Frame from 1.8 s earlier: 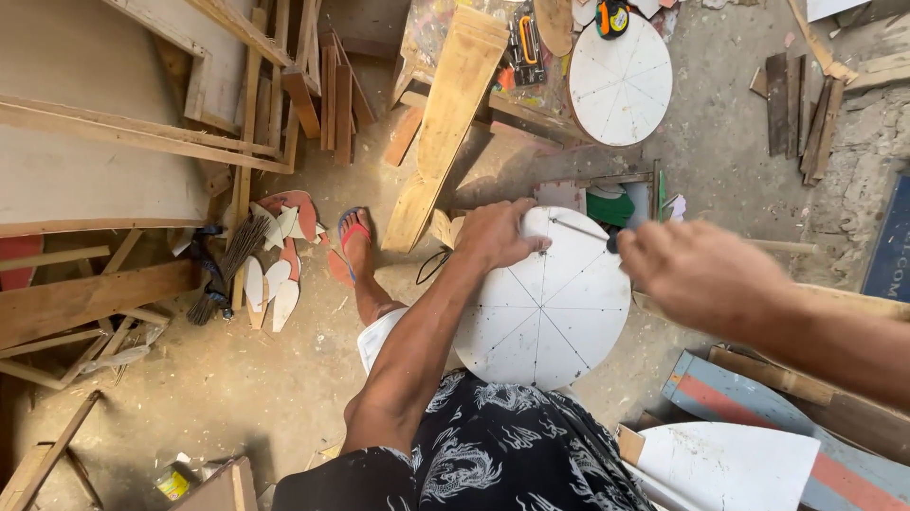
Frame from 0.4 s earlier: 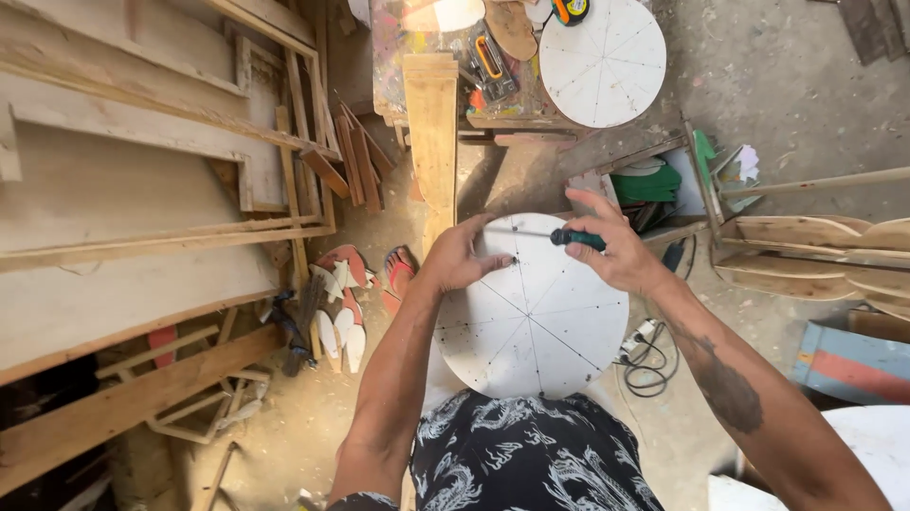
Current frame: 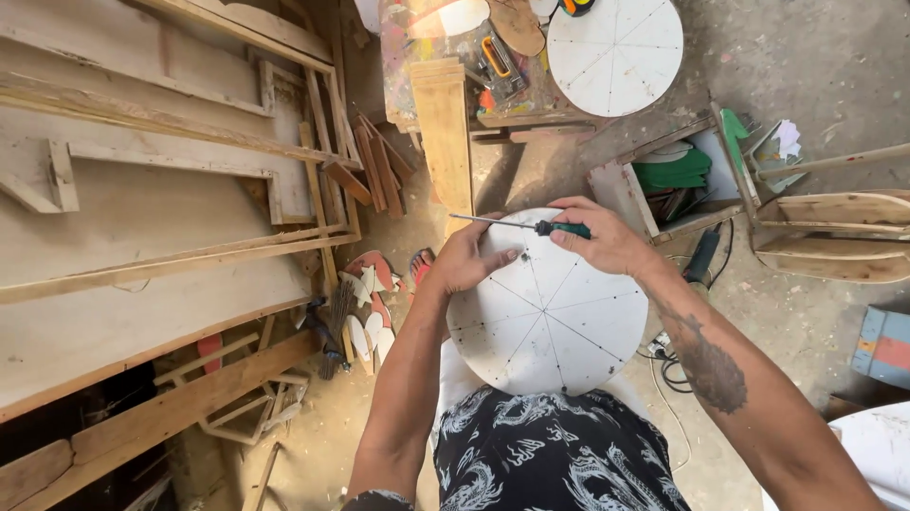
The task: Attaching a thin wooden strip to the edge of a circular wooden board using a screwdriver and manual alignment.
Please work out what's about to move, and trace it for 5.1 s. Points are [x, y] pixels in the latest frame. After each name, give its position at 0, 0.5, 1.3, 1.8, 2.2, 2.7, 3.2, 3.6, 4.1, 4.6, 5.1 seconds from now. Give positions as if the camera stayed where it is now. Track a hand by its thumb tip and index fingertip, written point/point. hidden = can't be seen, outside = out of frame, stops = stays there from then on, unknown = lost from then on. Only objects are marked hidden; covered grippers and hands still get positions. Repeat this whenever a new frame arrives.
white round wooden board with radial lines: [545, 305] [545, 309] [556, 307] stops
green-handled screwdriver: [537, 227] [538, 230] [488, 223] [508, 282] [444, 243] [506, 214] [517, 223] [529, 215] [557, 220] [567, 216] [562, 230]
left hand: [516, 257]/[504, 216] [502, 245]/[478, 208] [471, 249]/[481, 233] [471, 279]/[480, 268] [491, 251]/[502, 246] [525, 221]/[531, 219] [537, 224]/[540, 220] [542, 221]/[538, 199] [586, 220]/[554, 190] [600, 220]/[548, 207] [565, 230]/[541, 210]
right hand: [547, 234]/[548, 233] [551, 234]/[550, 231] [570, 228]/[564, 206] [575, 216]/[561, 208] [573, 219]/[558, 210] [559, 221]/[553, 207] [553, 215]/[560, 205] [546, 218]/[555, 197] [543, 212]/[530, 207] [538, 228]/[536, 219] [534, 228]/[534, 220]

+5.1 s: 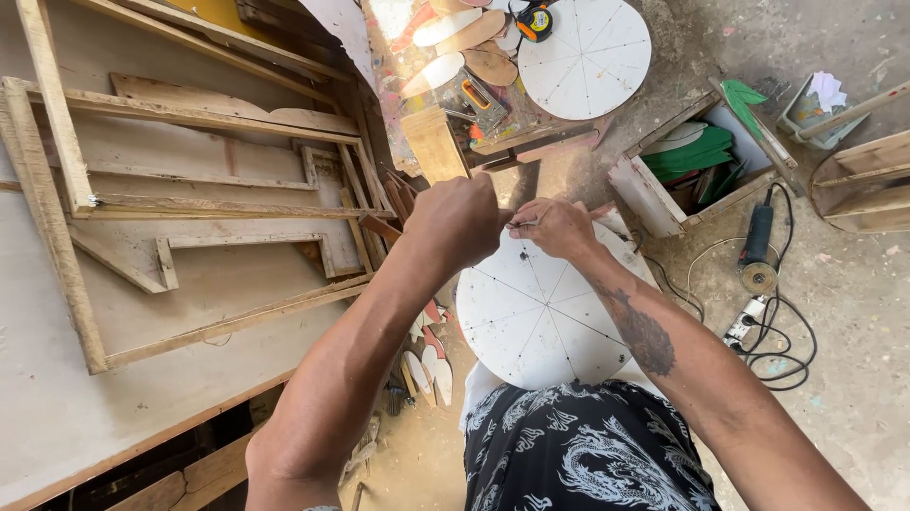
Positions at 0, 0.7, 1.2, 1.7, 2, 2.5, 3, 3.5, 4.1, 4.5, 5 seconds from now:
green-handled screwdriver: [505, 221] hidden hidden hidden hidden hidden hidden [518, 201] [519, 202] [546, 208] [535, 210]
left hand: [504, 221]/[484, 208] [490, 234]/[494, 224] [486, 247]/[491, 231] [506, 248]/[503, 250] [524, 183]/[524, 184] [538, 204]/[520, 238] [489, 208]/[517, 240] [498, 164]/[501, 183] [495, 164]/[507, 180] [529, 203]/[511, 231] [500, 182]/[512, 211]
right hand: [510, 229]/[513, 223] [534, 247]/[523, 220] [510, 239]/[510, 211] [517, 228]/[515, 214] [512, 225]/[512, 212] [521, 216]/[532, 208] [508, 221]/[513, 211] [502, 224]/[517, 222] [496, 226]/[516, 222] [500, 220]/[520, 218] [499, 221]/[517, 212]

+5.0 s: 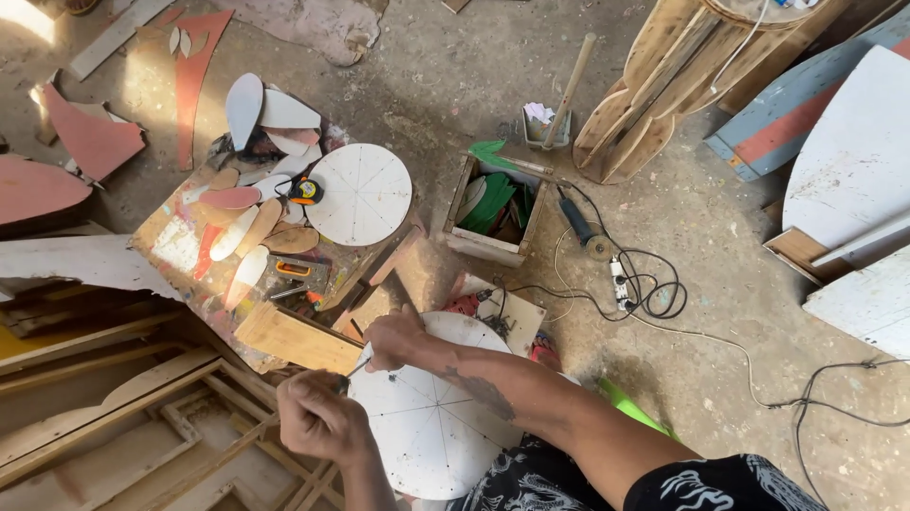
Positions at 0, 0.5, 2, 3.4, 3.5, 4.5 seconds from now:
white round wooden board with radial lines: [437, 405] [438, 411] [446, 398] [451, 395] [453, 396] [419, 399]
green-handled screwdriver: [348, 378] [346, 386] hidden [308, 378] [314, 380] hidden
left hand: [297, 383]/[333, 389] [287, 381]/[301, 381] [302, 359]/[330, 366] [314, 343]/[315, 339] [328, 348]/[329, 342] [385, 419]/[380, 368]
right hand: [363, 373]/[376, 352] [364, 375]/[378, 358] [377, 368]/[378, 343] [398, 343]/[391, 336] [400, 341]/[392, 334] [379, 365]/[386, 355]

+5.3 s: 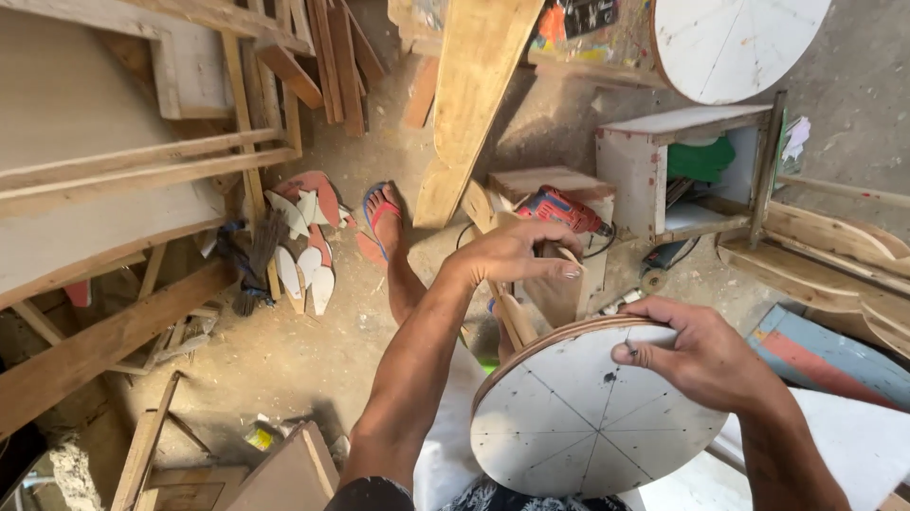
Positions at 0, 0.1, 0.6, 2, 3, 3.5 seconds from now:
white round wooden board with radial lines: [597, 412] [584, 415] [550, 376] [573, 364] [581, 390] [580, 393]
thin wooden slat with rounded end: [550, 284] [549, 287] [533, 272] [530, 231] [528, 245] [523, 238]
left hand: [575, 273]/[580, 256] [582, 284]/[576, 271] [564, 282]/[566, 268] stops
right hand: [617, 354]/[609, 334] [601, 362]/[599, 338] [571, 348]/[583, 315] [582, 309]/[578, 262] [585, 326]/[578, 277] [576, 323]/[569, 278]

